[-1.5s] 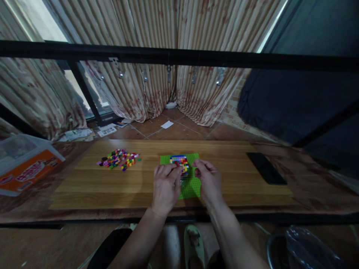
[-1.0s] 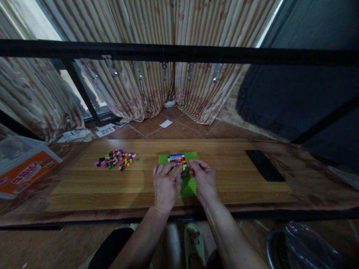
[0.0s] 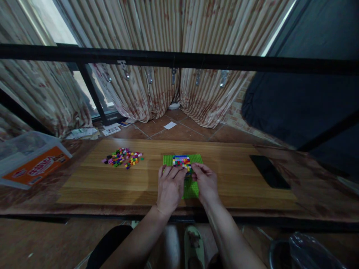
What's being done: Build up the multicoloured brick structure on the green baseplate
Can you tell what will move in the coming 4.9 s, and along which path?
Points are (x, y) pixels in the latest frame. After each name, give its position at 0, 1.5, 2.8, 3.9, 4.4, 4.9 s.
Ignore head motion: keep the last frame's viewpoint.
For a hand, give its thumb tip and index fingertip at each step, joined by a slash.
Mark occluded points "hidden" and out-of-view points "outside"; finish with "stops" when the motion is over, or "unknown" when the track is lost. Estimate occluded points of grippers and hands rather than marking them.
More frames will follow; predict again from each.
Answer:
small magenta brick: hidden hidden (173, 169) (181, 169) (184, 169) hidden
left hand: (185, 175)/(189, 172) (128, 170)/(131, 165) (167, 171)/(169, 168) (178, 172)/(182, 169) (182, 177)/(186, 171) (182, 177)/(186, 171)
right hand: (193, 164)/(193, 165) (192, 164)/(195, 164) (176, 170)/(171, 167) (184, 170)/(180, 165) (188, 168)/(186, 163) (185, 165)/(189, 159)

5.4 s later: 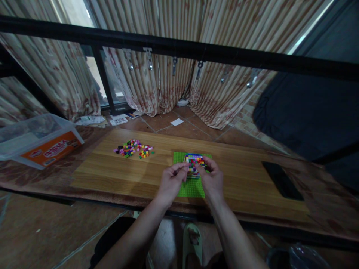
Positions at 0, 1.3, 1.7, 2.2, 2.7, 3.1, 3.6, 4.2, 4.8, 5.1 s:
small purple brick: hidden (187, 169) (189, 167) (196, 167) (199, 168) (198, 168) hidden hidden hidden hidden
left hand: (190, 168)/(192, 166) (187, 169)/(185, 173) (192, 167)/(192, 170) (194, 169)/(196, 169) (197, 170)/(196, 171) (197, 170)/(195, 171) (194, 170)/(194, 173) (196, 168)/(196, 168) (169, 150)/(188, 151) (179, 155)/(188, 158)
right hand: (197, 163)/(201, 157) (190, 172)/(186, 166) (192, 171)/(189, 166) (210, 163)/(208, 162) (208, 164)/(205, 162) (206, 164)/(203, 164) (197, 164)/(199, 160) (200, 164)/(202, 159) (182, 171)/(180, 166) (188, 169)/(184, 164)

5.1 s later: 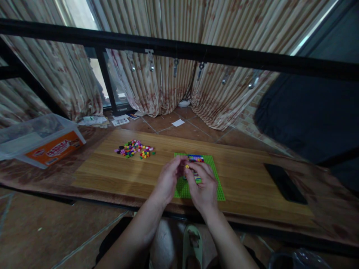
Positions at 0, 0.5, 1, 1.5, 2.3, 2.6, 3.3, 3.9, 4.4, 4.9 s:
left hand: (180, 156)/(188, 159) (190, 166)/(190, 168) (191, 168)/(193, 169) (193, 168)/(195, 170) (193, 169)/(196, 169) (193, 168)/(196, 171) (157, 153)/(153, 143) (155, 152)/(154, 152) (153, 153)/(151, 160) unknown
right hand: (188, 170)/(185, 165) (193, 169)/(190, 162) (215, 162)/(212, 161) (209, 163)/(208, 162) (198, 165)/(201, 158) (198, 165)/(202, 157) (211, 162)/(212, 158) stops

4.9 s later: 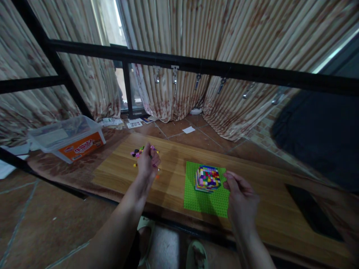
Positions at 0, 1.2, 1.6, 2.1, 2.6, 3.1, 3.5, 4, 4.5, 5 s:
small light pink brick: hidden (226, 173) (215, 179) (207, 178) hidden hidden hidden hidden hidden hidden
right hand: (229, 174)/(227, 174) (227, 177)/(223, 174) (217, 181)/(214, 175) (211, 183)/(207, 169) (215, 180)/(215, 169) (210, 178)/(217, 170) (209, 176)/(216, 169) (221, 173)/(224, 169) (195, 185)/(191, 180) (197, 182)/(194, 180)

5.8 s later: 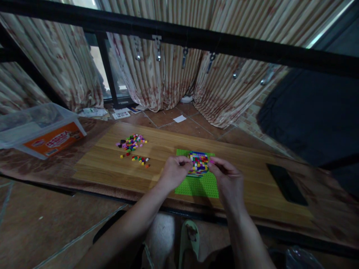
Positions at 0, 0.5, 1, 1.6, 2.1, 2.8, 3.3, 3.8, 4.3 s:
green baseplate with multicoloured brick structure: (197, 169) (197, 169) (197, 169) (197, 169) (197, 169) (204, 170) (205, 170) (203, 170) (201, 171)
small bright pink brick: (212, 161) (199, 164) (198, 165) (199, 166) (200, 167) hidden hidden (211, 167) (203, 166)
left hand: (193, 163)/(195, 168) (196, 164)/(193, 164) (199, 165)/(193, 163) (198, 165)/(194, 163) (199, 166)/(194, 164) (205, 166)/(197, 163) (205, 166)/(195, 164) (207, 164)/(196, 165) (202, 160)/(192, 164)
right hand: (209, 163)/(211, 159) (204, 167)/(199, 163) (202, 168)/(196, 165) (200, 168)/(196, 164) (202, 169)/(197, 164) (222, 164)/(225, 158) (217, 163)/(219, 159) (213, 170)/(210, 162) (207, 170)/(200, 163)

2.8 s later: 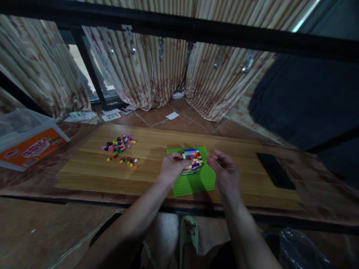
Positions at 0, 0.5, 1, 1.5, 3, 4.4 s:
small bright pink brick: hidden hidden (198, 162) (190, 162) hidden hidden
left hand: (193, 161)/(185, 160) (192, 162)/(184, 161) (194, 160)/(184, 161) (189, 156)/(180, 161) (196, 159)/(187, 163) (170, 149)/(174, 153)
right hand: (209, 158)/(213, 152) (204, 158)/(207, 153) (200, 165)/(197, 157) (195, 166)/(188, 159) (197, 166)/(194, 154) (199, 157)/(198, 154)

